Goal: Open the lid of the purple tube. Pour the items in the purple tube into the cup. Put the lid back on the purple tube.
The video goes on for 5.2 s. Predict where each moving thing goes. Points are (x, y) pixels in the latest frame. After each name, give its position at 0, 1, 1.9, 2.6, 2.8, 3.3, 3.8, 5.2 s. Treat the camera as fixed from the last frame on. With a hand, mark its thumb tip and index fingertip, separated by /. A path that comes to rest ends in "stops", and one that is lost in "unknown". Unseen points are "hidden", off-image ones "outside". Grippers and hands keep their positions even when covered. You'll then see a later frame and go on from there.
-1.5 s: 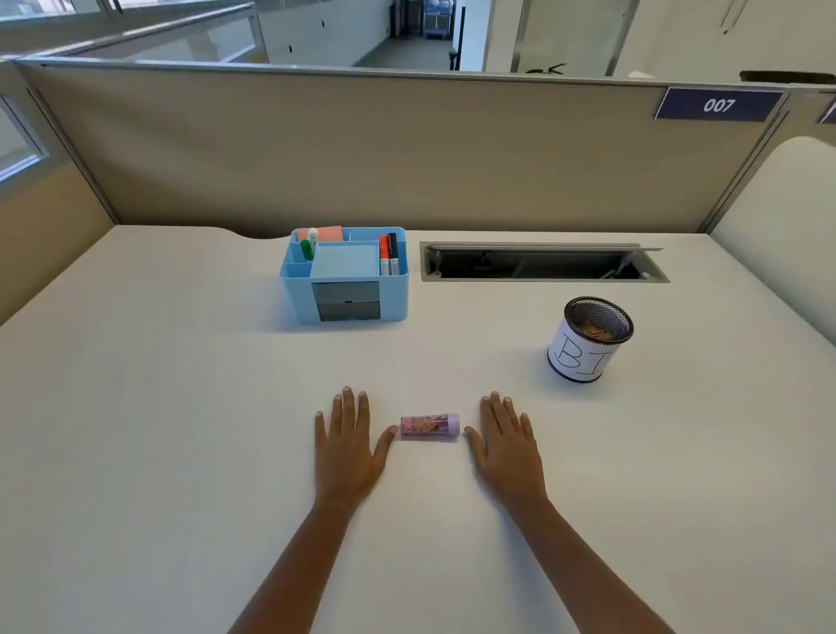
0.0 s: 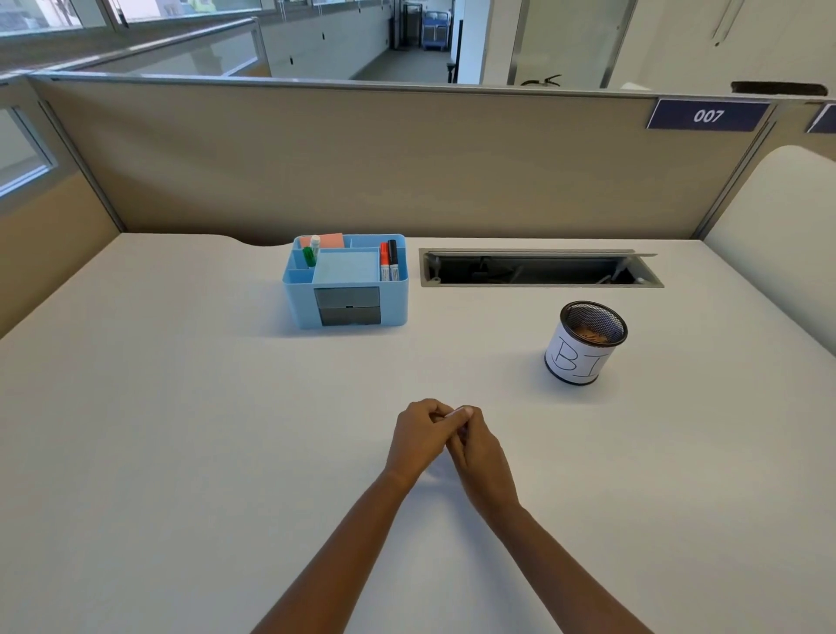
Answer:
translucent purple tube: hidden (481, 424) (593, 377) (632, 319) (628, 317) (621, 320) (629, 316) (416, 355)
left hand: (465, 406)/(462, 420) (435, 405)/(429, 387) (509, 402)/(476, 355) (589, 365)/(537, 320) (601, 362)/(545, 314) (608, 362)/(566, 317) (608, 362)/(568, 316) (414, 356)/(404, 346)
right hand: (449, 421)/(448, 425) (474, 440)/(470, 411) (579, 381)/(588, 356) (630, 329)/(625, 301) (626, 330)/(626, 304) (623, 321)/(616, 303) (624, 316)/(624, 302) (436, 429)/(435, 396)

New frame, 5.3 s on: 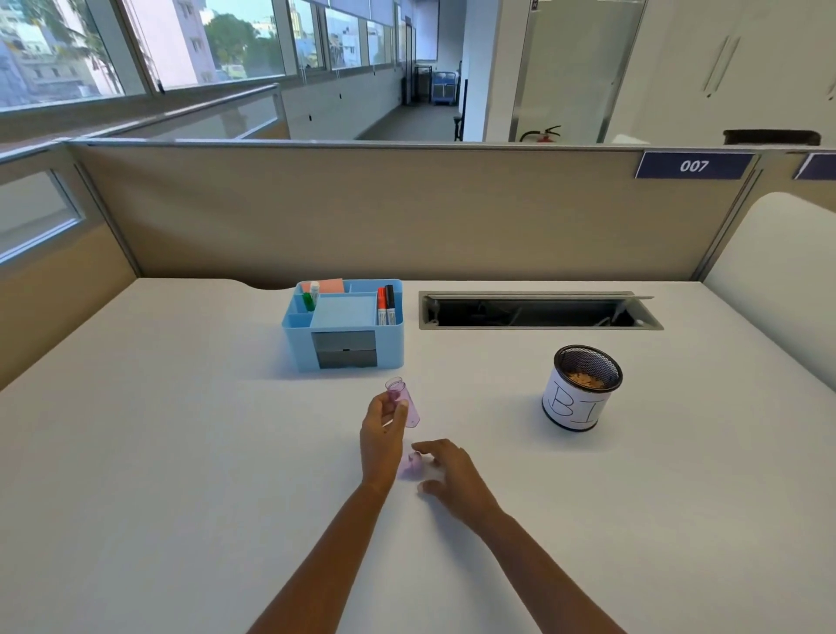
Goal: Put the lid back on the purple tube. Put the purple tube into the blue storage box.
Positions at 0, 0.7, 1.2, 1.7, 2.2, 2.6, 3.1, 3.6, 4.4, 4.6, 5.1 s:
translucent purple tube: (402, 401) (415, 427) (422, 434) (429, 437) (430, 433) (438, 438) (435, 443) (434, 427) (361, 318) (355, 313) (349, 318)
small purple tube lid: (414, 465) (452, 410) (445, 423) (449, 431) (451, 425) (458, 430) (451, 434) (430, 401) (347, 316) (342, 312) (337, 318)
left hand: (400, 403)/(390, 393) (420, 425)/(413, 408) (430, 431)/(423, 414) (437, 435)/(431, 415) (437, 435)/(434, 417) (441, 439)/(441, 424) (436, 441)/(435, 428) (428, 421)/(439, 413) (359, 406)/(340, 379) (361, 413)/(343, 386) (364, 418)/(348, 393)
right hand: (418, 481)/(415, 446) (447, 415)/(457, 401) (445, 422)/(444, 406) (447, 417)/(458, 427) (458, 429)/(448, 409) (464, 437)/(454, 424) (454, 438)/(447, 434) (434, 417)/(429, 415) (355, 316)/(362, 302) (354, 318)/(357, 300) (349, 329)/(350, 308)

